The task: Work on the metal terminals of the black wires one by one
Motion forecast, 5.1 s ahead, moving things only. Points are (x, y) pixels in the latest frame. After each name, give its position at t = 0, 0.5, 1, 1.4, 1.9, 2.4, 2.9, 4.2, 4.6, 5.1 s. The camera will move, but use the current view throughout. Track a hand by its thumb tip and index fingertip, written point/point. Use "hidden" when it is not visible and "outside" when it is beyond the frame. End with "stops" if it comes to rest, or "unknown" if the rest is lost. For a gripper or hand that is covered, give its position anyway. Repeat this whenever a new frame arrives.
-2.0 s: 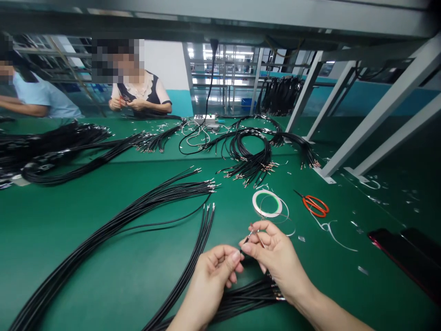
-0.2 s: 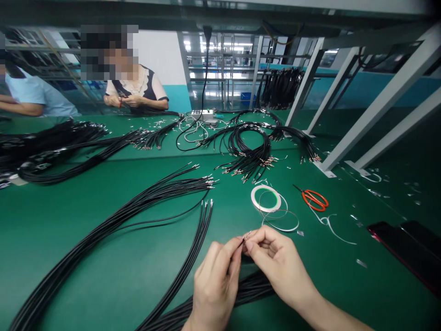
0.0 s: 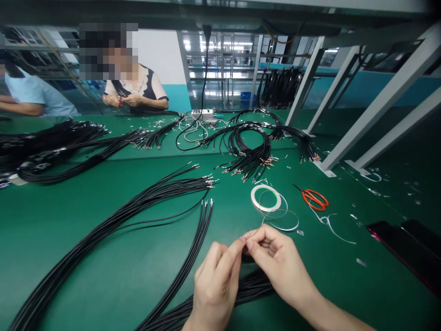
black wire with metal terminal: (243, 243) (245, 243) (246, 242) (243, 239) (245, 241) (245, 240) (244, 240) (235, 235) (238, 238) (239, 237)
thin copper foil tape strip with white backing: (272, 214) (273, 213) (273, 212) (273, 211) (272, 211) (273, 211) (273, 211) (259, 214) (248, 209) (255, 209)
left hand: (237, 254)/(245, 242) (236, 255)/(246, 241) (237, 254)/(247, 237) (236, 252)/(245, 236) (237, 254)/(247, 238) (238, 253)/(246, 235) (239, 251)/(246, 236) (235, 235)/(236, 236) (238, 236)/(239, 240) (239, 245)/(238, 235)
right hand: (247, 240)/(249, 251) (247, 239)/(251, 250) (246, 238)/(251, 249) (247, 240)/(250, 250) (247, 238)/(250, 250) (246, 238)/(249, 248) (245, 238)/(248, 247) (243, 240)/(242, 248) (244, 242)/(238, 243) (245, 240)/(245, 246)

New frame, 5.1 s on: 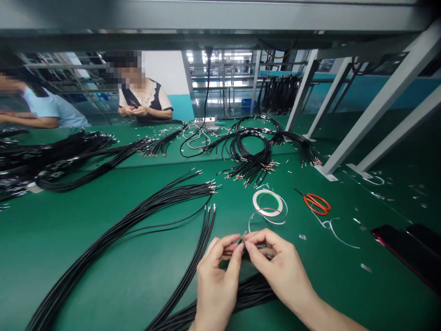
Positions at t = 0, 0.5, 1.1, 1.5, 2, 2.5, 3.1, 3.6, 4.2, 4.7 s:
thin copper foil tape strip with white backing: (256, 212) (274, 216) (272, 215) (275, 217) (275, 217) (275, 217) (275, 217) (271, 215) (276, 215) (275, 215)
left hand: (241, 249)/(240, 238) (242, 253)/(244, 240) (243, 253)/(245, 239) (242, 255)/(248, 243) (242, 253)/(250, 243) (245, 248)/(247, 242) (247, 242)/(245, 247) (247, 245)/(240, 240) (244, 244)/(242, 245) (243, 243)/(245, 249)
right hand: (247, 243)/(247, 249) (248, 247)/(250, 254) (248, 245)/(251, 253) (248, 246)/(252, 254) (249, 246)/(254, 255) (248, 245)/(252, 254) (247, 246)/(248, 256) (246, 243)/(244, 246) stops

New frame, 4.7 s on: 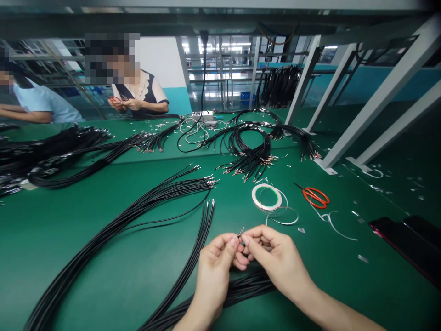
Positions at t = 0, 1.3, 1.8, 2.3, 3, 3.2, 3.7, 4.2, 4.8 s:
black wire with metal terminal: (240, 237) (237, 237) (238, 238) (244, 238) (243, 240) (240, 239) (245, 242) (246, 255) (248, 270)
thin copper foil tape strip with white backing: (274, 210) (271, 210) (270, 212) (260, 212) (255, 220) (250, 213) (252, 204) (241, 205) (246, 204)
left hand: (241, 238)/(243, 244) (236, 234)/(241, 255) (237, 235)/(242, 254) (246, 241)/(249, 241) (246, 243)/(247, 245) (242, 240)/(243, 245) (245, 243)/(247, 250) (268, 311)/(274, 306) (207, 238)/(208, 241)
right hand: (245, 237)/(241, 243) (243, 239)/(237, 239) (243, 241)/(238, 242) (257, 215)/(253, 218) (244, 231)/(249, 217) (244, 230)/(248, 212) (253, 223)/(251, 210) (256, 218)/(250, 210) (253, 219)/(251, 223)

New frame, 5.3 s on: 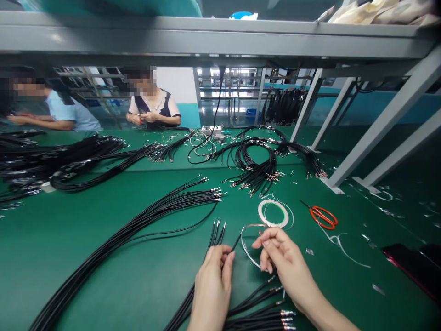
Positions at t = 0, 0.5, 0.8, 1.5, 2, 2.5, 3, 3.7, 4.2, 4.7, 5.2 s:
black wire with metal terminal: (235, 245) (249, 254) (248, 258) (250, 258) (251, 258) (242, 243) (246, 246) (247, 247) (249, 248) (250, 244) (250, 248)
thin copper foil tape strip with white backing: (248, 226) (249, 223) (253, 227) (250, 224) (252, 225) (251, 230) (256, 233) (248, 233) (249, 233) (244, 229) (246, 228)
left hand: (231, 252)/(233, 254) (246, 262)/(249, 276) (246, 263)/(250, 279) (246, 261)/(253, 275) (250, 262)/(257, 274) (242, 251)/(242, 242) (244, 258)/(246, 246) (243, 261)/(247, 247) (243, 262)/(251, 248) (244, 259)/(251, 242) (247, 262)/(251, 248)
right hand: (263, 236)/(262, 242) (255, 242)/(251, 242) (251, 251)/(250, 253) (255, 245)/(254, 252) (254, 248)/(255, 254) (258, 246)/(254, 238) (256, 252)/(258, 265) (256, 250)/(254, 262) (256, 248)/(255, 261) (257, 249)/(252, 244) (256, 250)/(258, 259)

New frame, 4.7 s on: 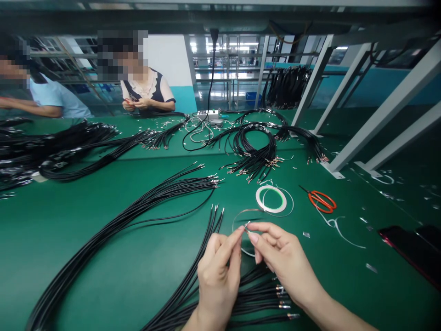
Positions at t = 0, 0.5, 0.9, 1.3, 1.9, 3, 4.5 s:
left hand: (238, 244)/(245, 228) (241, 247)/(244, 234) (243, 248)/(248, 233) (242, 248)/(250, 232) (242, 249)/(252, 231) (244, 249)/(252, 231) (241, 248)/(246, 238)
right hand: (251, 235)/(246, 230) (250, 235)/(252, 244) (252, 235)/(253, 243) (254, 235)/(252, 242) (253, 234)/(251, 241) (253, 233)/(253, 241) (251, 240)/(250, 248)

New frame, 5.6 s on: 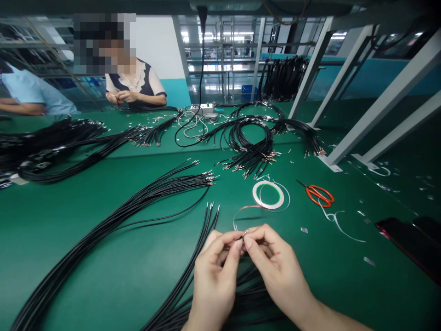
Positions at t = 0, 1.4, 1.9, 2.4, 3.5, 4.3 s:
thin copper foil tape strip with white backing: (238, 211) (241, 213) (241, 212) (241, 213) (235, 217) (242, 220)
left hand: (242, 244)/(246, 237) (240, 238)/(235, 236) (241, 239)/(239, 238) (240, 239)/(242, 244) (240, 243)/(244, 253) (239, 246)/(243, 243)
right hand: (248, 240)/(244, 247) (242, 242)/(239, 246) (243, 240)/(241, 245) (243, 240)/(240, 246) (247, 227)/(248, 238) (246, 232)/(243, 237)

